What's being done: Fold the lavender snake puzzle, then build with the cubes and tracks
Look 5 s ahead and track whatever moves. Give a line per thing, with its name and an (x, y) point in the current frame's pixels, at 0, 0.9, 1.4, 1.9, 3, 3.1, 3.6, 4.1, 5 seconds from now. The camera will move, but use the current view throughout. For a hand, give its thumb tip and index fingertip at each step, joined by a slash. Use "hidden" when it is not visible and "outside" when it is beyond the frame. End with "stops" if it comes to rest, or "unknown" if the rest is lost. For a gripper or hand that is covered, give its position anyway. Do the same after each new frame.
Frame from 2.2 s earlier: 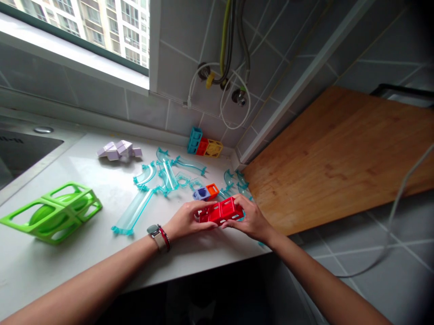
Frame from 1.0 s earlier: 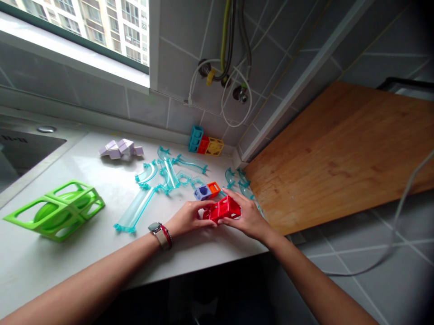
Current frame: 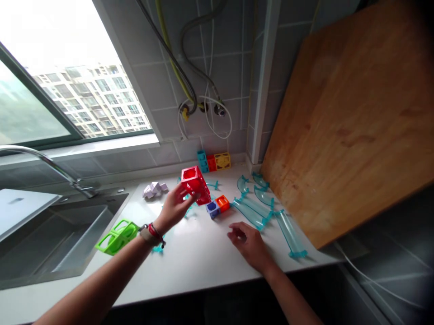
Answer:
red double cube block: (196, 185) (195, 163) stops
orange cube: (222, 204) (222, 204) (222, 204) (222, 204) (223, 205) (222, 204) (219, 204) (229, 210) (238, 216)
periwinkle blue cube: (213, 209) (213, 209) (213, 209) (213, 209) (215, 208) (217, 208) (212, 208) (219, 214) (218, 218)
left hand: (200, 196)/(198, 185) (197, 162)/(195, 161) (200, 169)/(195, 161) (202, 171)/(194, 162) (223, 211)/(222, 195) (223, 214)/(223, 198) (216, 212)/(216, 199) (223, 220)/(222, 203) (223, 222)/(227, 216)
right hand: (229, 234)/(228, 229) (229, 239)/(225, 237) (229, 238)/(225, 237) (228, 238)/(225, 237) (229, 236)/(227, 240) (229, 236)/(227, 239) (228, 217)/(232, 205) (233, 215)/(234, 209) (241, 222)/(239, 210)

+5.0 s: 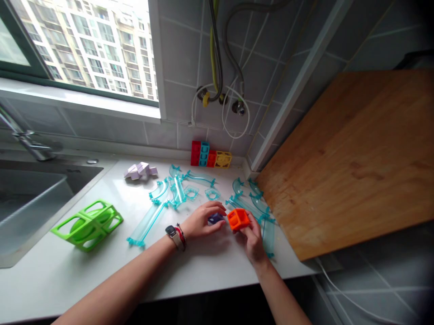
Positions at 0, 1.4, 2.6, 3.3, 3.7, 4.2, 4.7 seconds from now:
orange cube: (238, 219) (217, 148) (216, 148) stops
left hand: (225, 223)/(229, 217) (226, 224)/(227, 217) (227, 222)/(227, 217) (227, 220)/(227, 213) (225, 219)/(223, 205) (207, 196)/(217, 203) (223, 222)/(221, 207)
right hand: (240, 225)/(238, 212) (216, 152)/(216, 142) (214, 156)/(216, 144) (220, 158)/(222, 146) (219, 202)/(212, 195) (212, 226)/(216, 208) (215, 224)/(220, 209)

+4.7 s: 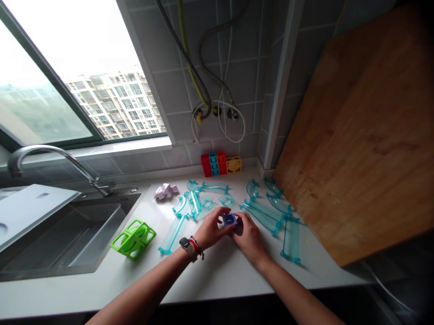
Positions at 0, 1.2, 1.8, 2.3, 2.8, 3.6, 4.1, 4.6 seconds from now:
periwinkle blue cube: (229, 220) (213, 151) stops
left hand: (236, 227)/(233, 213) (214, 153)/(216, 146) (211, 158)/(215, 147) (212, 155)/(211, 149) (212, 157)/(210, 147) unknown
right hand: (230, 230)/(233, 215) (231, 229)/(230, 227) (232, 229)/(230, 229) (232, 229)/(230, 230) stops

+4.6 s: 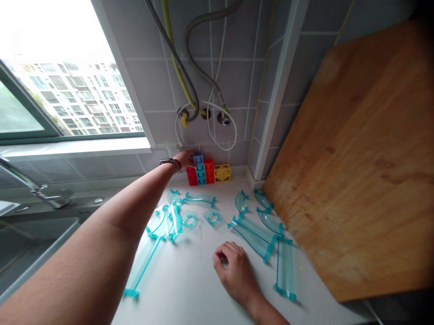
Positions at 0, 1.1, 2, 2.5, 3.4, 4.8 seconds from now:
green frame block: hidden (77, 283) (71, 303) (182, 290) (195, 248) (200, 249)
left hand: (197, 169)/(198, 152) (183, 174)/(184, 155) (65, 310)/(78, 274) (176, 274)/(182, 255) (180, 231)/(193, 224) (187, 232)/(196, 216)
right hand: (217, 257)/(216, 262) (215, 257)/(215, 263) (213, 271)/(211, 270) outside/(206, 249) (192, 276)/(201, 227) (198, 291)/(207, 230)

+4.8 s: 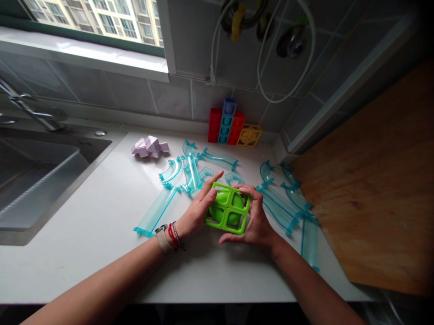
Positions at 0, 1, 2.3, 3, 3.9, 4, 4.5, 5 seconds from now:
green frame block: (228, 209) (228, 200) (220, 146) (197, 128) stops
left hand: (216, 189)/(222, 174) (228, 203)/(221, 177) (225, 192)/(220, 176) (216, 185)/(219, 194) (220, 188)/(222, 198) (219, 187)/(222, 198) (229, 205)/(232, 210) (234, 207)/(229, 214)
right hand: (221, 247)/(241, 191) (223, 233)/(243, 182) (217, 149)/(214, 131) (193, 129)/(193, 117) (195, 133)/(192, 120) (189, 134)/(184, 119) unknown

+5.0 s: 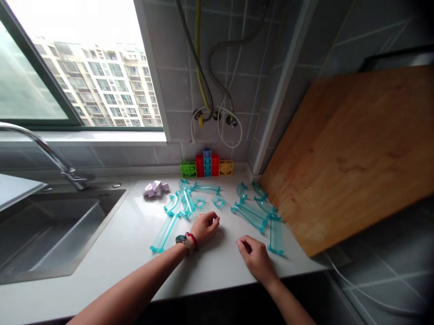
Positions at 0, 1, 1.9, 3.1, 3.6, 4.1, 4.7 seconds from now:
straight clear teal track: (165, 232) (165, 232) (165, 245) (243, 218) (254, 216) (252, 214) (250, 210)
straight clear teal track: (275, 236) (275, 236) (275, 236) (278, 237) (286, 231) (281, 211) (258, 211)
left hand: (219, 219)/(217, 225) (174, 222)/(162, 221) (172, 251)/(164, 234) (244, 212)/(245, 215) (255, 211)/(258, 216) (254, 207)/(257, 213) (252, 206)/(253, 214)
right hand: (239, 241)/(238, 249) (234, 261)/(233, 264) (238, 266)/(236, 271) (275, 246)/(269, 233) (280, 244)/(278, 232) (276, 219)/(274, 208) (258, 231)/(255, 212)

